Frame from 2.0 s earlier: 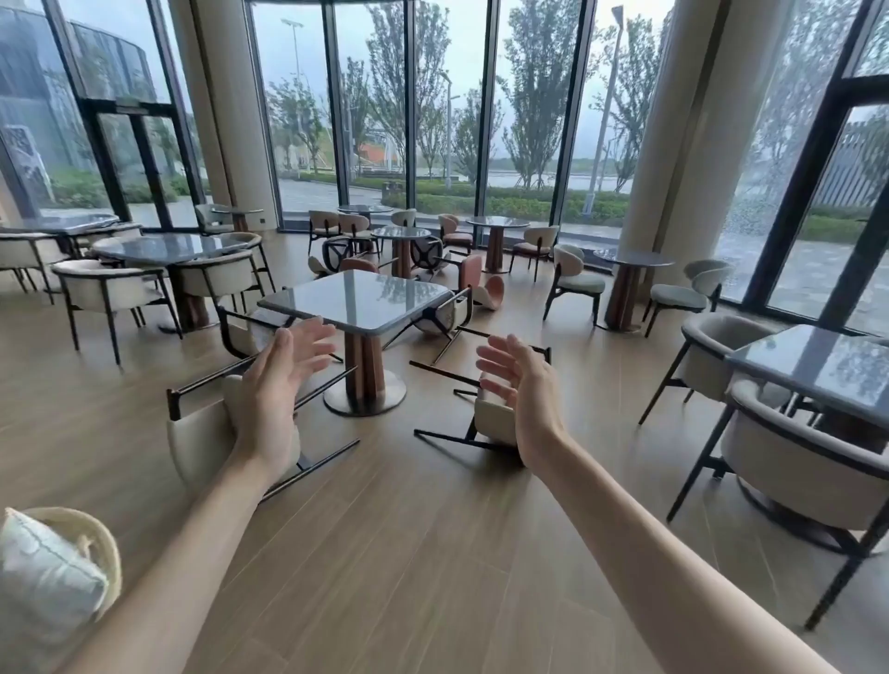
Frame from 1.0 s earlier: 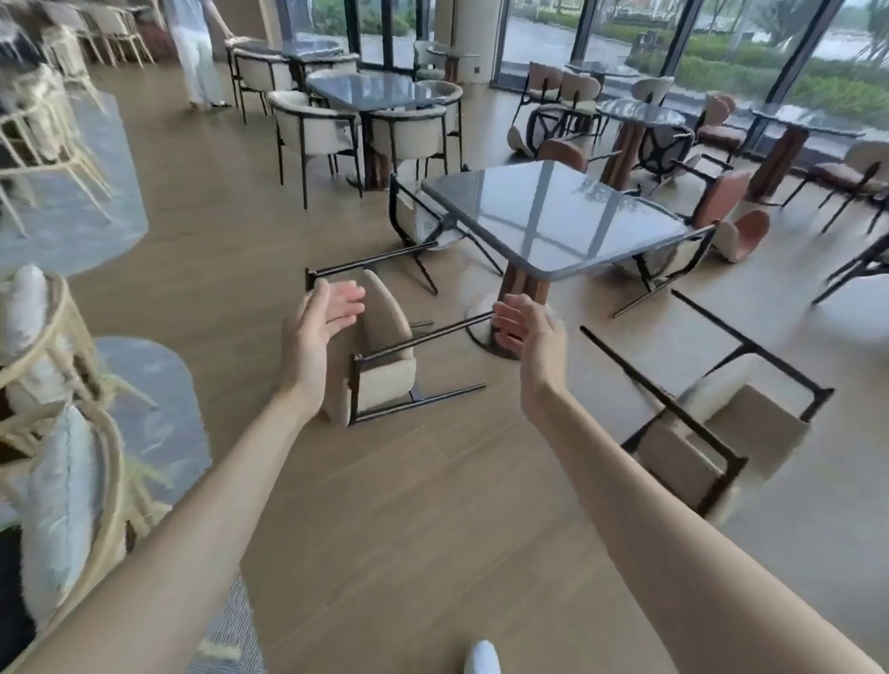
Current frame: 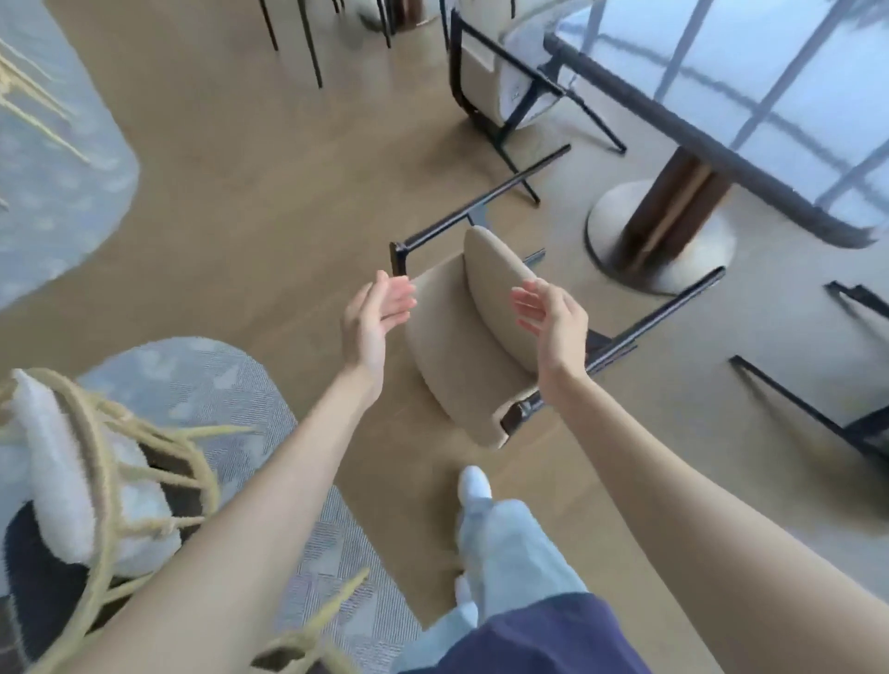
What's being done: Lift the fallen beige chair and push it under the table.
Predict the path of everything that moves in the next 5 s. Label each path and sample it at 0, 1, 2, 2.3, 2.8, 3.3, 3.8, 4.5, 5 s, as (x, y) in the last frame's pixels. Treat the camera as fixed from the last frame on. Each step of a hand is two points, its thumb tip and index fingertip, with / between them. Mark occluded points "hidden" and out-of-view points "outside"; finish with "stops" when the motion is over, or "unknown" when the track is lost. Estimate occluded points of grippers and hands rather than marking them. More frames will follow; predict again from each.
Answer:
beige armchair with black legs: (479, 331) (479, 331) (502, 342) (503, 343) (507, 341) (510, 327) (545, 271) (568, 252) (549, 258)
left hand: (382, 277)/(409, 286) (421, 215)/(427, 220) (432, 363)/(424, 369) (439, 362)/(433, 368) (439, 362)/(435, 365) (441, 344)/(430, 347) (463, 277)/(439, 285) (482, 247)/(469, 254) (466, 252)/(452, 253)
right hand: (537, 287)/(519, 287) (462, 258)/(462, 256) (448, 392)/(444, 404) (453, 390)/(453, 401) (455, 388)/(457, 404) (458, 376)/(458, 393) (482, 317)/(467, 353) (515, 286)/(514, 315) (499, 291)/(495, 321)

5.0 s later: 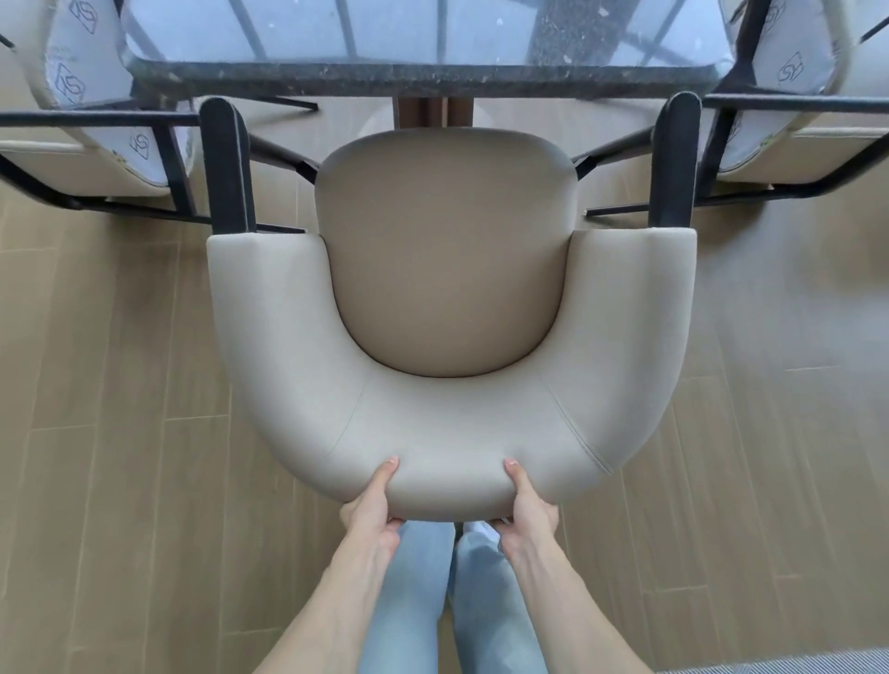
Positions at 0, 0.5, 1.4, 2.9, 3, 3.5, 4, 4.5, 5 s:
beige armchair with black legs: (447, 327) (457, 407) (450, 311) (450, 243) stops
left hand: (404, 461)/(389, 478) (407, 535)/(374, 555) (405, 368)/(371, 396) outside outside outside outside outside outside
right hand: (497, 461)/(515, 481) (507, 537)/(526, 551) (495, 371)/(529, 401) outside outside outside outside outside outside

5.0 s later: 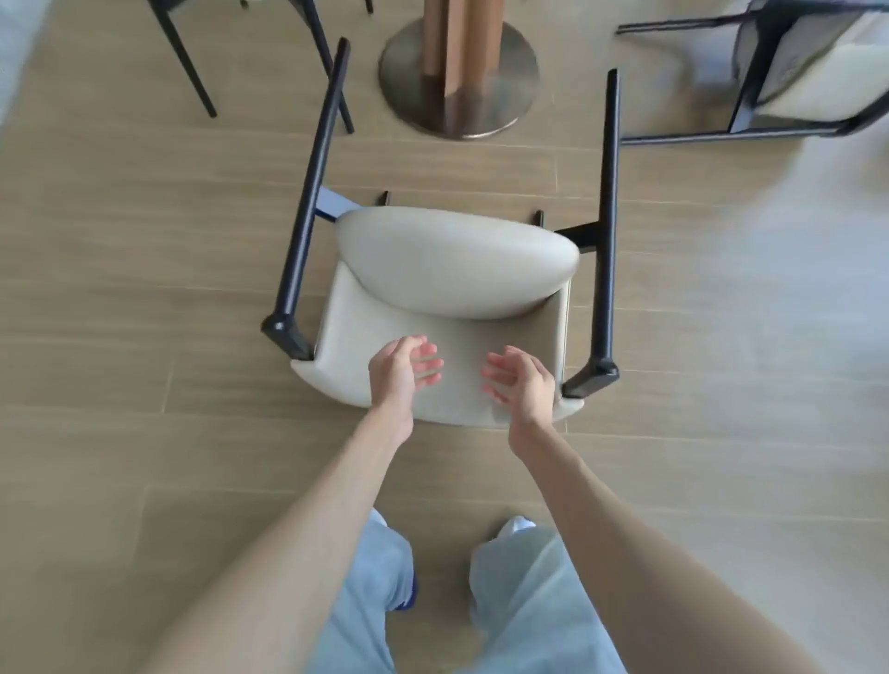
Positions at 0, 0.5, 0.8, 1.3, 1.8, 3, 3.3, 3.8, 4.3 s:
beige armchair with black legs: (447, 308) (447, 308) (443, 327) (452, 325) (458, 332) (475, 275) (474, 229) (469, 171) (468, 157)
left hand: (419, 346)/(427, 344) (422, 391)/(429, 403) (417, 393)/(411, 410) (417, 394)/(401, 401) (419, 408)/(405, 417) (438, 364)/(406, 395) (441, 288)/(396, 319) (439, 194)/(421, 221) (433, 165)/(400, 209)
right hand: (508, 361)/(500, 354) (466, 400)/(465, 414) (462, 394)/(462, 410) (463, 397)/(462, 402) (470, 406)/(475, 425) (534, 370)/(537, 413) (523, 284)/(551, 331) (533, 211)/(531, 244) (534, 175)/(538, 217)

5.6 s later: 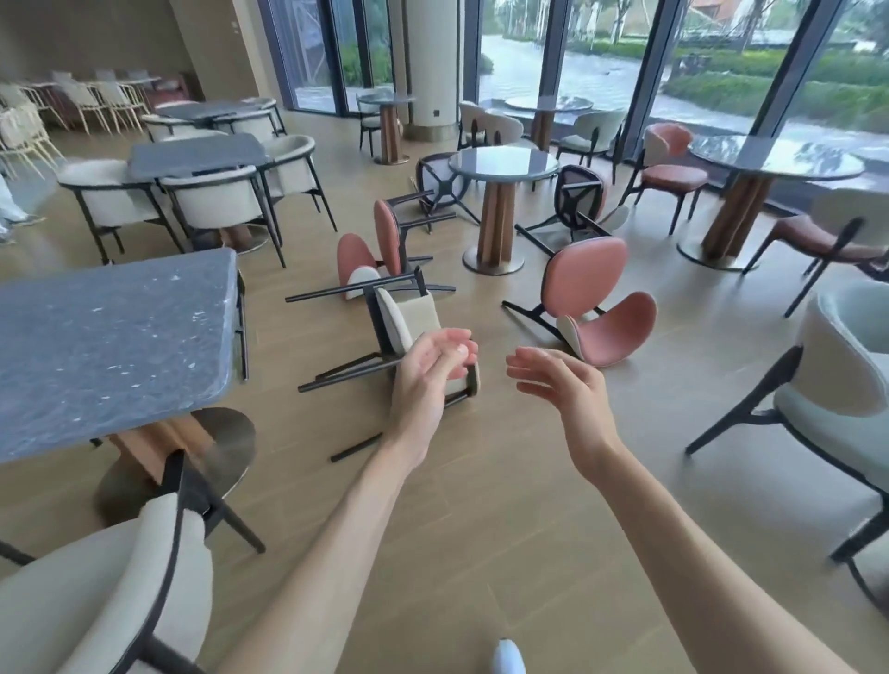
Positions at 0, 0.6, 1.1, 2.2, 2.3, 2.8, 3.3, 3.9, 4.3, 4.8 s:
beige armchair with black legs: (410, 341) (410, 341) (410, 341) (410, 341) (410, 341) (410, 341) (405, 371) (410, 378) (410, 371) (419, 323)
left hand: (461, 350)/(471, 340) (600, 197)/(611, 192) (542, 167)/(546, 166) (434, 233)/(432, 233) (442, 255)/(438, 256) (451, 329)/(450, 332) (452, 368)/(460, 372) (454, 371)/(458, 385) (458, 369)/(462, 375) (462, 324)/(471, 331)
right hand: (533, 353)/(513, 358) (653, 195)/(640, 198) (571, 160)/(563, 164) (420, 218)/(418, 222) (422, 237)/(421, 239) (443, 310)/(446, 310) (447, 359)/(451, 362) (447, 361)/(450, 367) (447, 359)/(448, 363) (452, 314)/(454, 320)

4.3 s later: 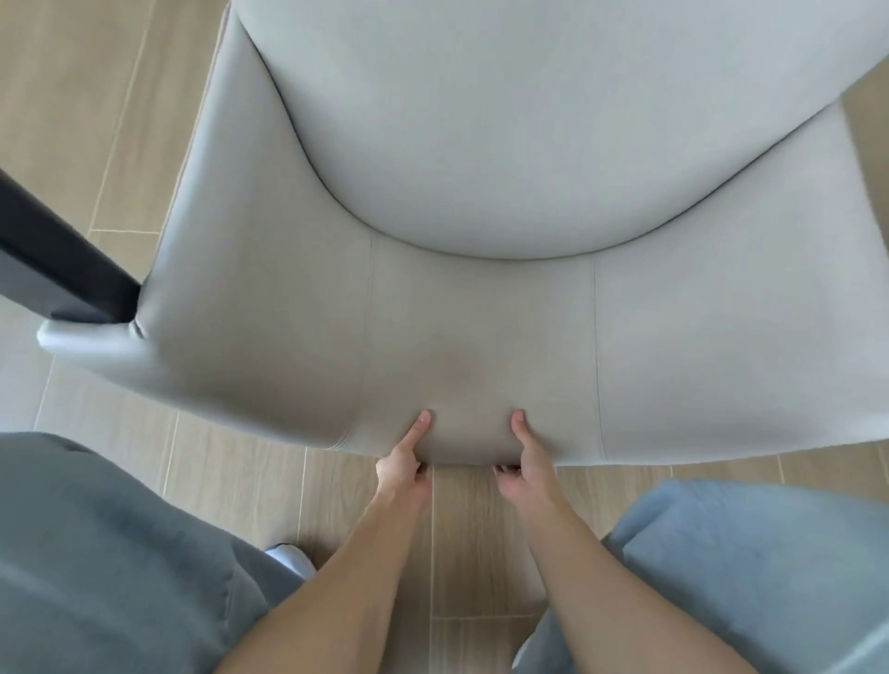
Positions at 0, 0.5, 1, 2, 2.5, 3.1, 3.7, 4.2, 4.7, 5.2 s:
beige armchair with black legs: (486, 250) (537, 175) outside outside outside outside stops
left hand: (435, 416)/(419, 427) (457, 430)/(401, 482) unknown
right hand: (506, 408)/(508, 419) (616, 425)/(608, 460) unknown

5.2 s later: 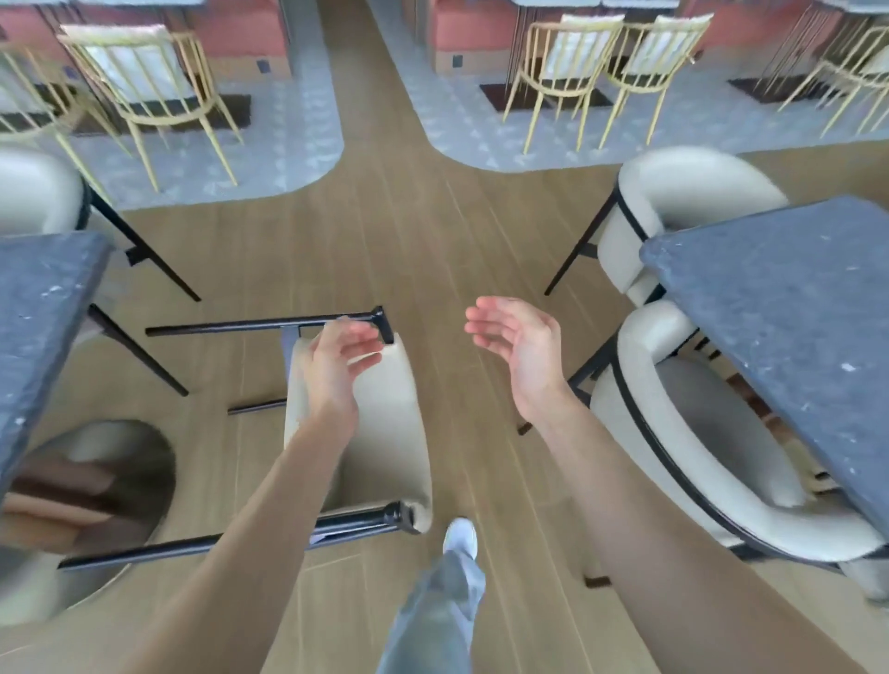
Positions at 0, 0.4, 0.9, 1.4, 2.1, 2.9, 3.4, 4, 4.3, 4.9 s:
beige armchair with black legs: (364, 431) (364, 431) (364, 431) (364, 431) (364, 431) (364, 431) (385, 428) (382, 396) (392, 361) (369, 305)
left hand: (359, 329)/(372, 333) (359, 234)/(375, 231) (217, 250)/(232, 238) (299, 334)/(301, 325) (369, 400)/(375, 403) (420, 440)/(435, 450) (413, 449)/(420, 459) (417, 427)/(421, 436) (427, 396)/(437, 402) (419, 352)/(440, 366)
right hand: (495, 309)/(475, 310) (426, 205)/(414, 210) (266, 196)/(258, 203) (286, 260)/(289, 266) (362, 377)/(364, 378) (413, 423)/(422, 424) (411, 425)/(415, 433) (410, 394)/(418, 401) (418, 362)/(429, 369) (411, 321)/(424, 325)

